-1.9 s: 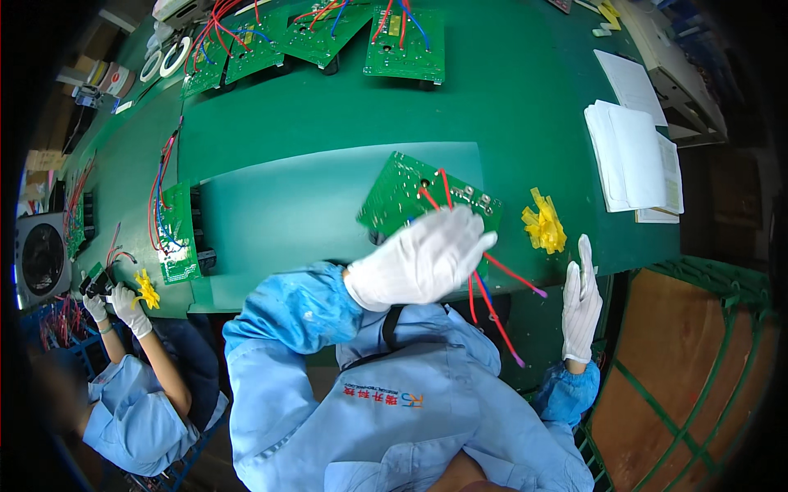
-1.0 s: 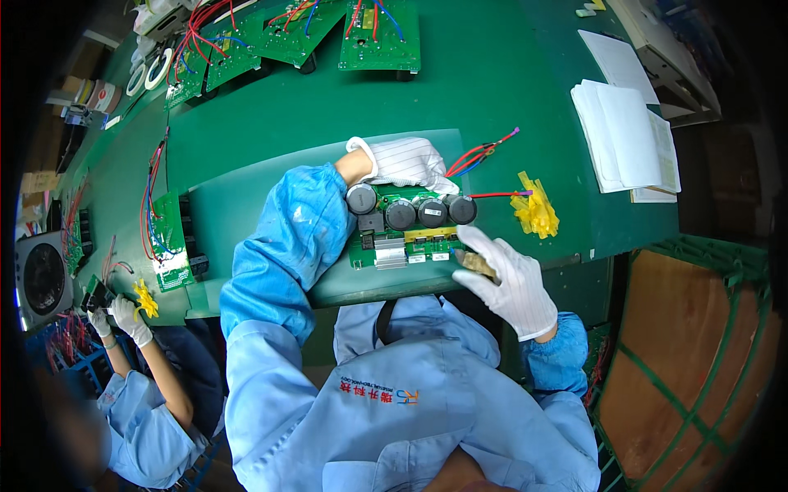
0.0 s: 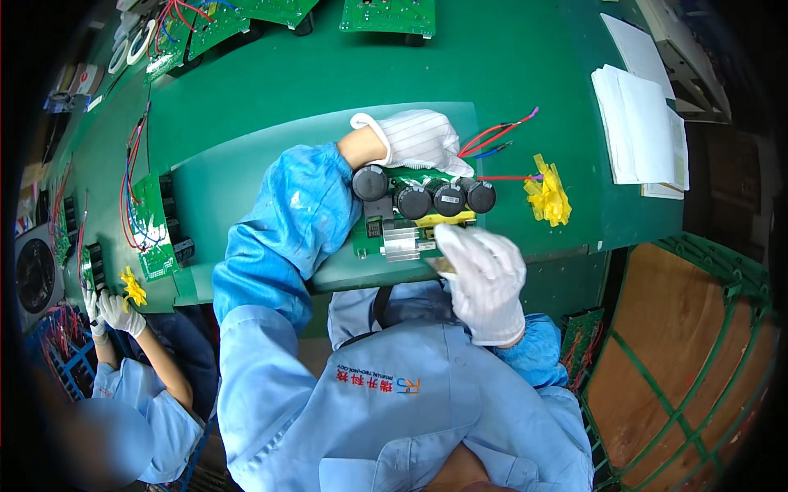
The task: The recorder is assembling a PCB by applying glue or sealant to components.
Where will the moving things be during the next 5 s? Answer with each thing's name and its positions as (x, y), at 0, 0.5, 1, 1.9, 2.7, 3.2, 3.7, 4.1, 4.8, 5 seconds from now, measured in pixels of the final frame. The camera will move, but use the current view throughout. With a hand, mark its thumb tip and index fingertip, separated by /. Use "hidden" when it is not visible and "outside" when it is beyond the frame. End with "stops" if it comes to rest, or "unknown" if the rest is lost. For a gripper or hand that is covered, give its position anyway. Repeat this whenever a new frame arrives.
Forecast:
small tan-handled blade tool: (441, 264) (486, 260) (481, 235) hidden hidden (547, 255) (504, 235) (496, 227) (500, 214) (500, 217)
strip of yellow tape: (445, 219) (445, 219) (445, 219) (447, 220) (571, 215) (571, 227) (571, 227) (571, 227) hidden hidden
left hand: (466, 178)/(434, 161) (462, 175)/(439, 165) (459, 176)/(439, 162) (456, 174)/(444, 162) (467, 179)/(439, 160) (451, 161)/(447, 157) (440, 150)/(437, 147) (423, 150)/(423, 148) (408, 115)/(411, 116) (410, 108)/(413, 109)
right hand: (448, 265)/(447, 231) (484, 255)/(485, 229) (489, 243)/(482, 210) (491, 232)/(477, 211) (568, 234)/(573, 213) (528, 237)/(534, 237) (487, 229)/(483, 212) (480, 222)/(476, 226) (479, 212)/(468, 227) (475, 215)/(464, 223)

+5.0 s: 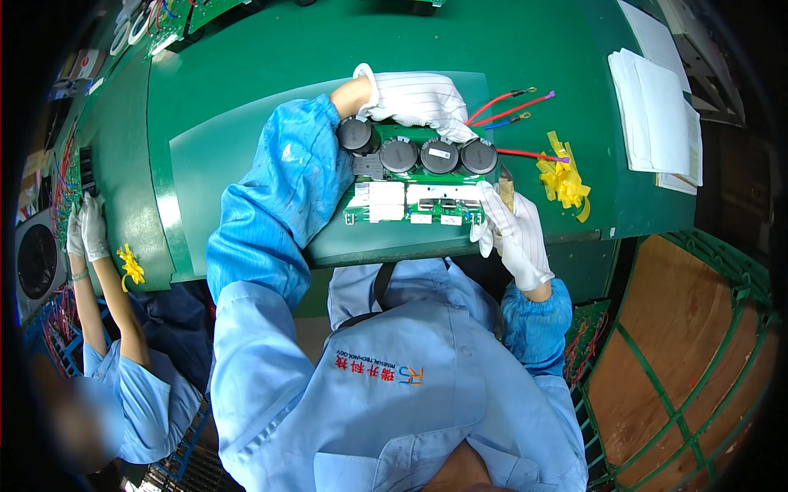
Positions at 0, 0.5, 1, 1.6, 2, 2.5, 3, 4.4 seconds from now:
green circuit board with black capacitors and wires: (415, 176) (415, 176) (418, 175) (384, 182) (423, 177) (414, 179) (400, 183) (404, 182)
small tan-handled blade tool: (505, 193) (513, 225) (470, 217) (431, 226) (463, 218) (458, 218) (439, 226) (488, 190)
left hand: (411, 83)/(414, 84) (370, 103)/(377, 102) (368, 97)/(376, 95) (383, 100)/(390, 91) (424, 62)/(429, 56) (373, 129)/(379, 120) (402, 125)/(405, 118) (330, 190)/(341, 179)
right hand: (478, 191)/(467, 199) (500, 234)/(508, 214) (488, 225)/(486, 197) (492, 219)/(494, 204) (473, 230)/(472, 218) (480, 225)/(484, 213) (478, 225)/(477, 217) (470, 183)/(480, 133)

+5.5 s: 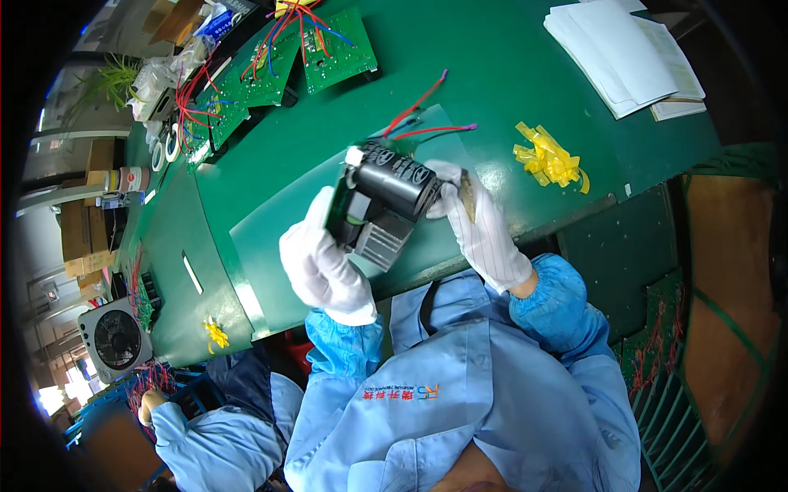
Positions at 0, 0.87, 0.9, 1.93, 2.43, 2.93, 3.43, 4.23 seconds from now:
green circuit board with black capacitors and wires: (382, 203) (424, 179) (428, 173) (649, 180) (579, 152) (459, 181) (418, 213) (414, 203)
small tan-handled blade tool: (467, 196) (492, 137) (502, 133) (589, 131) (623, 134) (556, 150) (451, 154) (474, 254)
left hand: (319, 239)/(320, 208) (301, 194)/(322, 168) (293, 200)/(318, 169) (496, 272)/(511, 233) (345, 291)/(347, 291) (439, 256)/(467, 254) (369, 223)/(376, 197) (352, 209)/(356, 185)
right hand: (446, 194)/(435, 173) (461, 164)/(453, 148) (476, 156)/(467, 144) (634, 154)/(624, 160) (621, 165)/(593, 145) (514, 161)/(513, 149) (447, 181)/(428, 166) (484, 271)/(476, 236)

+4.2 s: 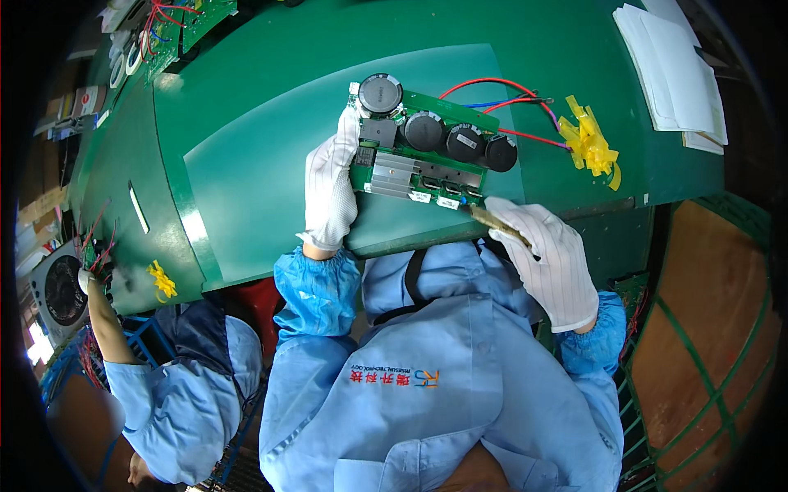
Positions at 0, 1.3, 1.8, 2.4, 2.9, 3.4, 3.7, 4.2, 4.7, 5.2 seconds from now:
small tan-handled blade tool: (495, 223) (474, 209) (470, 213) (475, 215) (493, 207) (491, 211) (488, 211) stops
left hand: (349, 141)/(358, 113) (355, 132)/(367, 135) (359, 133)/(370, 141) (354, 122)/(373, 143) (356, 141)/(366, 117) (354, 134)/(364, 129) (358, 130)/(370, 136) (345, 132)/(359, 133) (347, 124)/(367, 140) (349, 133)/(362, 136)
right hand: (501, 244)/(503, 204) (503, 225)/(492, 195) (502, 227)/(489, 200) (508, 225)/(492, 202) (512, 220)/(506, 194) (507, 226)/(501, 197) stops

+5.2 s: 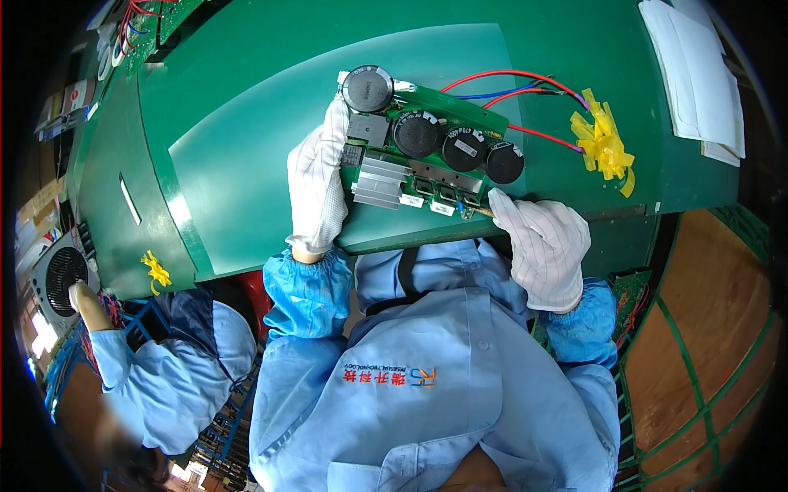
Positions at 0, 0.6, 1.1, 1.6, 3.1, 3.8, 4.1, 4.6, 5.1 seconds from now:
small tan-handled blade tool: (483, 212) (488, 208) (485, 210) (481, 218) (471, 213) (460, 241) (460, 235) (497, 243) (510, 239)
left hand: (334, 122)/(351, 123) (334, 120)/(352, 121) (333, 119)/(352, 126) (336, 127)/(347, 101) (357, 134)/(355, 109) (342, 113)/(363, 121) (345, 119)/(359, 117) (348, 126)/(361, 119) (337, 201)/(360, 145)
right hand: (508, 231)/(496, 194) (512, 226)/(501, 193) (510, 226)/(502, 194) (501, 234)/(496, 201) (500, 233)/(489, 202) (482, 239)/(464, 203) (480, 237)/(466, 204) (490, 250)/(493, 213) (517, 264)/(523, 225)

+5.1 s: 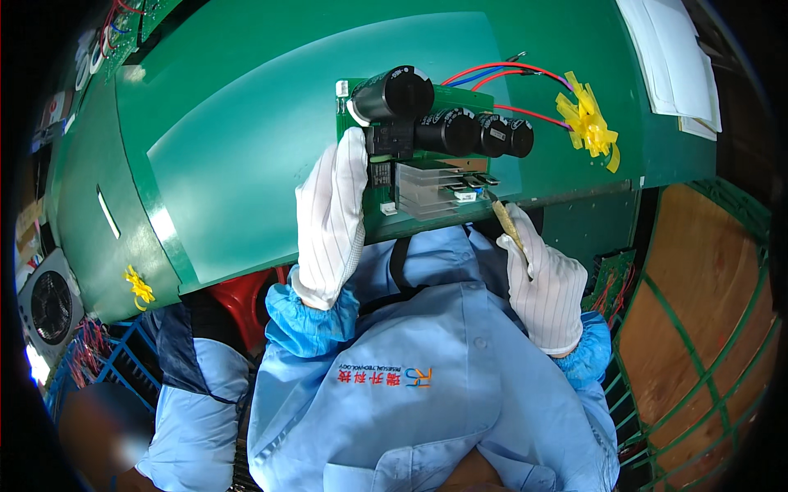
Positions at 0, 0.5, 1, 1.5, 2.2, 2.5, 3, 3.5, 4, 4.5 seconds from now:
green circuit board with black capacitors and wires: (421, 148) (423, 156) (422, 157) (418, 157) (418, 158) (412, 154) (413, 146) (406, 144) stops
small tan-handled blade tool: (506, 221) (497, 228) (493, 226) (490, 221) (491, 226) (500, 226) (501, 207) (489, 204) (487, 208) (503, 202)
left hand: (327, 192)/(355, 127) (330, 218)/(362, 140) (332, 221)/(363, 137) (328, 212)/(356, 135) (328, 215)/(357, 139) (331, 181)/(348, 128) (312, 171)/(335, 110) (317, 159)/(325, 102) (311, 158)/(328, 106) (324, 133)/(326, 113)
right hand: (514, 246)/(518, 205) (499, 253)/(514, 212) (494, 253)/(513, 212) (489, 251)/(508, 208) (491, 253)/(506, 212) (495, 250)/(510, 211) (516, 223)/(510, 191) (508, 217)/(501, 183) (506, 221)/(505, 187) (519, 218)/(516, 185)

